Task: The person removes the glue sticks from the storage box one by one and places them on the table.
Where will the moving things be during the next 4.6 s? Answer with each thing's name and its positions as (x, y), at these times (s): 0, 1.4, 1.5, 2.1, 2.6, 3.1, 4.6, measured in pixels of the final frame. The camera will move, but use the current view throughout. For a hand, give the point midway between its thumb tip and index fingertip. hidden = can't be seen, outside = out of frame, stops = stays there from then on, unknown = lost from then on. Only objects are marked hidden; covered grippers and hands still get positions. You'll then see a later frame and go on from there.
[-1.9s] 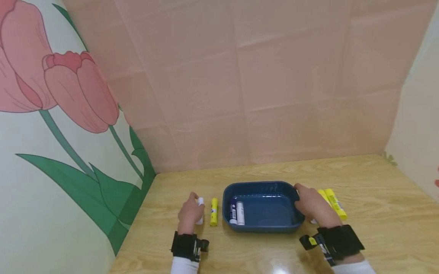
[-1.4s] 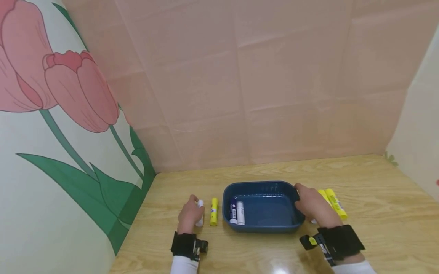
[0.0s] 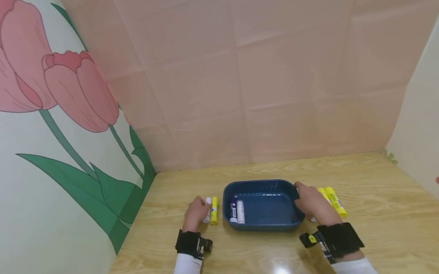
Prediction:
left hand: (218, 205) (247, 199) (247, 201) (251, 202) (253, 209) (255, 207) (259, 207)

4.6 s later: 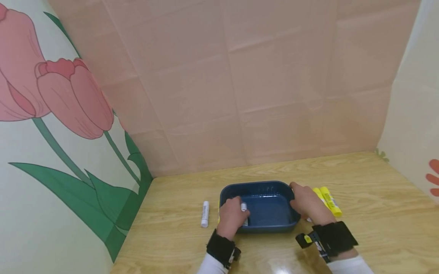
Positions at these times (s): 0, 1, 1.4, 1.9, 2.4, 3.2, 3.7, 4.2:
white glue stick: (244, 214) (240, 208) (234, 206) (219, 206) (208, 206) (197, 211) (199, 215) (199, 214)
left hand: (256, 208) (253, 202) (246, 199) (231, 195) (220, 194) (208, 199) (210, 204) (210, 202)

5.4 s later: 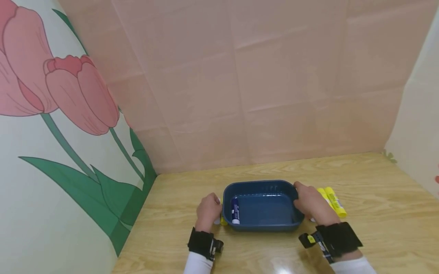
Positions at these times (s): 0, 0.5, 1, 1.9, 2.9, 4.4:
left hand: (231, 205) (235, 203) (233, 203) (233, 205) (225, 198) (226, 199)

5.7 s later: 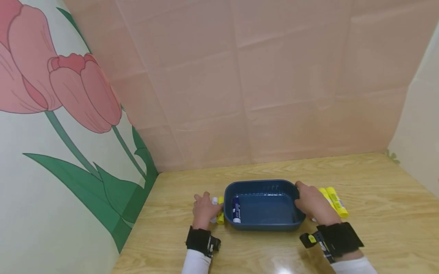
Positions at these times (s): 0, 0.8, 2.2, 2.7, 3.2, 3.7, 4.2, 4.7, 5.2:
left hand: (228, 199) (228, 198) (225, 195) (235, 189) (252, 198) (251, 203) (251, 203) (256, 204) (258, 200)

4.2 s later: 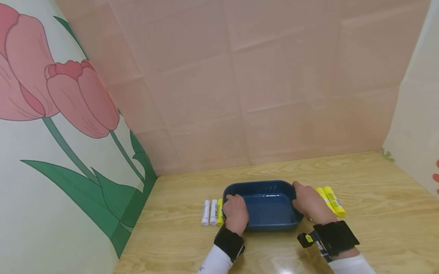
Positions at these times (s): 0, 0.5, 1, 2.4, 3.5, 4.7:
dark blue glue stick: hidden hidden hidden (220, 197) (197, 211) (202, 211)
left hand: (250, 204) (254, 205) (257, 201) (233, 191) (209, 202) (211, 201)

